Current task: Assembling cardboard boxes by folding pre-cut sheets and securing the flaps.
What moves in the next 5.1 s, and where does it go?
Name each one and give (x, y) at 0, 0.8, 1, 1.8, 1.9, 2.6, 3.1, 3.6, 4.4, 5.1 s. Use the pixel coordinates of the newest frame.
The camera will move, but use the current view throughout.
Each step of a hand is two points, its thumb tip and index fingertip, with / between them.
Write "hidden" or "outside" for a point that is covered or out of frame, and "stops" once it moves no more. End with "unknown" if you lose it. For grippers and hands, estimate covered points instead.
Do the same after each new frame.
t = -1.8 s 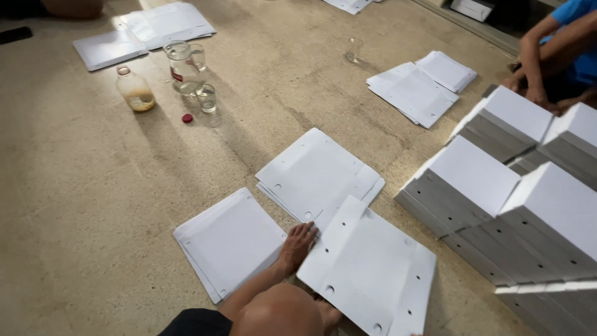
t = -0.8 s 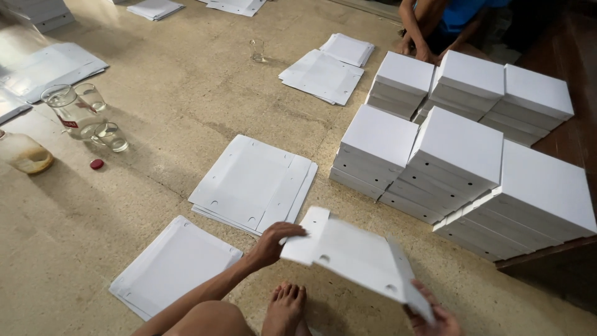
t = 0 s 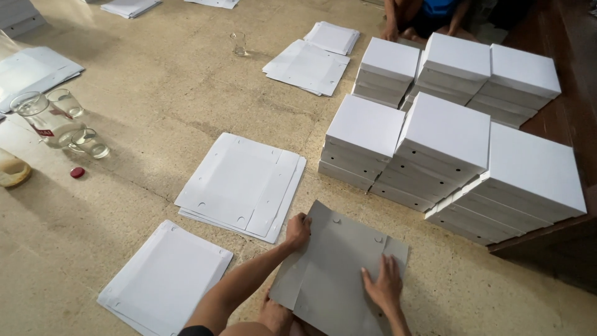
white and grey cardboard box blank: (340, 273) (357, 260) (356, 260) stops
left hand: (310, 219)/(310, 222) (343, 254)/(346, 233) (343, 253)/(345, 231) (335, 244)/(328, 223) (333, 241)/(323, 221) (325, 236)/(317, 217) (325, 234)/(320, 215) (293, 279)/(309, 256) (305, 256)/(306, 251) (319, 255)/(323, 235)
right hand: (365, 270)/(385, 256) (368, 248)/(387, 241) (349, 255)/(362, 240) (364, 255)/(378, 242) (373, 254)/(387, 243) (385, 254)/(402, 245) stops

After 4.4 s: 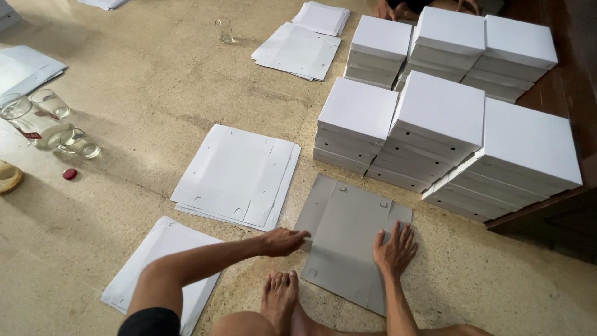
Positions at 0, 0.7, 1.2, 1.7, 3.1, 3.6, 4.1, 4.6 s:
left hand: (302, 243)/(304, 237) (316, 241)/(320, 221) (315, 239)/(317, 219) (315, 241)/(317, 220) (316, 242)/(318, 221) stops
right hand: (381, 233)/(399, 223) (383, 234)/(398, 225) (381, 265)/(389, 249) (384, 295)/(403, 283) (380, 273)/(390, 256) (384, 263)/(391, 248) (383, 262)/(394, 249) (380, 267)/(393, 253)

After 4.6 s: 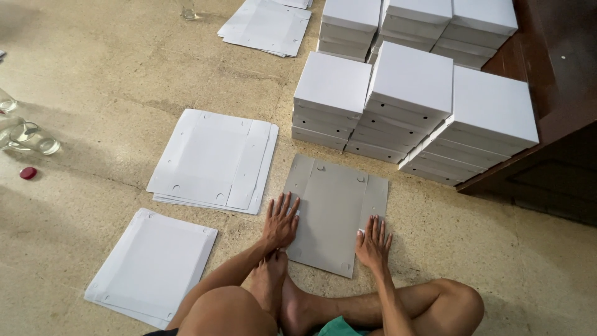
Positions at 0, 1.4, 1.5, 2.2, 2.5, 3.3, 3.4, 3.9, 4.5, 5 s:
white and grey cardboard box blank: (330, 217) (327, 224) (326, 225) (321, 233) stops
left hand: (297, 216)/(298, 199) (299, 179)/(304, 165) (299, 181)/(307, 160) (295, 191)/(303, 173) (292, 194)/(297, 188) (305, 196)/(301, 193) (305, 195)/(301, 193) (305, 197)/(302, 194) (293, 187)/(295, 185) (265, 227)/(257, 230)
right hand: (360, 232)/(372, 218) (369, 198)/(377, 193) (368, 197)/(378, 184) (371, 202)/(375, 195) (370, 211)/(372, 207) (361, 218)/(364, 218) (361, 218)/(363, 218) (362, 218)/(364, 217) (364, 217)/(368, 213) (377, 229)/(379, 217)

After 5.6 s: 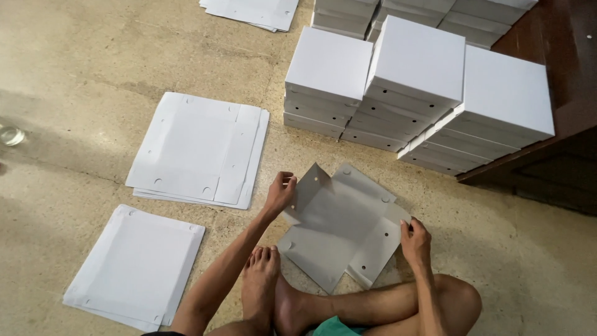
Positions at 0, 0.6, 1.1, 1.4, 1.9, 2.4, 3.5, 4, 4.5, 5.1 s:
white and grey cardboard box blank: (337, 225) (335, 227) (328, 216) (327, 214) stops
left hand: (293, 178)/(290, 176) (298, 241)/(284, 221) (299, 244)/(292, 237) (292, 227)/(283, 235) (295, 220)/(289, 217) (290, 216)/(289, 219) (291, 214)/(289, 221) (291, 214)/(288, 221) (291, 214)/(289, 221) (306, 257)/(289, 235)
right hand: (404, 220)/(406, 229) (385, 257)/(385, 259) (355, 255)/(358, 267) (359, 245)/(359, 251) (356, 241)/(366, 245) (357, 240)/(373, 243) (357, 239)/(361, 246) (356, 240)/(357, 240) stops

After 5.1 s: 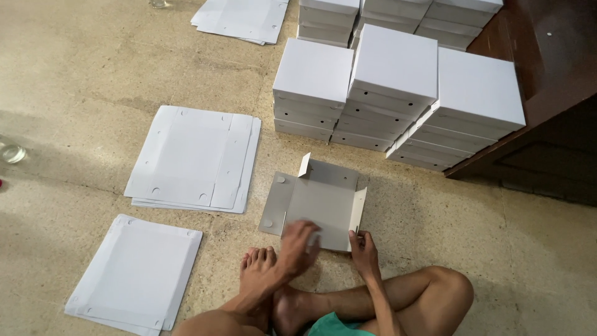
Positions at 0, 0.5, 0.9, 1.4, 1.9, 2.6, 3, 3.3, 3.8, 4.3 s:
white and grey cardboard box blank: (321, 211) (318, 211) (314, 207) (310, 207) (311, 207) (310, 210) (310, 211) (310, 223) (309, 219) (311, 218)
left hand: (301, 257)/(283, 237) (345, 254)/(343, 256) (338, 246)/(345, 243) (332, 249)/(340, 242) (334, 248)/(342, 240) (335, 251)/(342, 240) (338, 256)/(343, 245) (336, 266)/(340, 259) (334, 265)/(335, 242) (338, 209)/(337, 196)
right hand: (352, 236)/(354, 238) (350, 235)/(350, 237) (351, 239)/(349, 247) (349, 241)/(346, 248) (348, 241)/(344, 247) (346, 243)/(345, 245) (344, 247)/(345, 253) (345, 246)/(352, 257) (343, 255)/(349, 262) (339, 251)/(350, 255)

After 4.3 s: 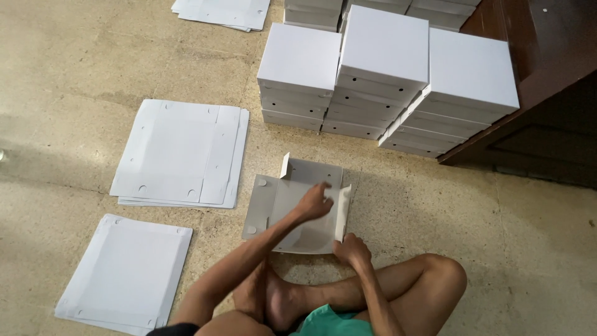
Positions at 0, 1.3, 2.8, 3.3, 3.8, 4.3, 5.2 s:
white and grey cardboard box blank: (303, 211) (302, 215) (302, 218) (300, 218) (297, 216) (294, 201) (327, 221)
left hand: (330, 202)/(329, 187) (338, 203)/(339, 192) (329, 205)/(335, 192) (332, 207)/(338, 193) (336, 205)/(340, 192) (336, 214)/(341, 208) (306, 252)/(314, 260)
right hand: (332, 244)/(344, 246) (329, 246)/(340, 254) (345, 192)/(341, 204) (344, 194)/(340, 205) (342, 193)/(340, 201) (352, 199)/(344, 216) (364, 215)/(367, 207)

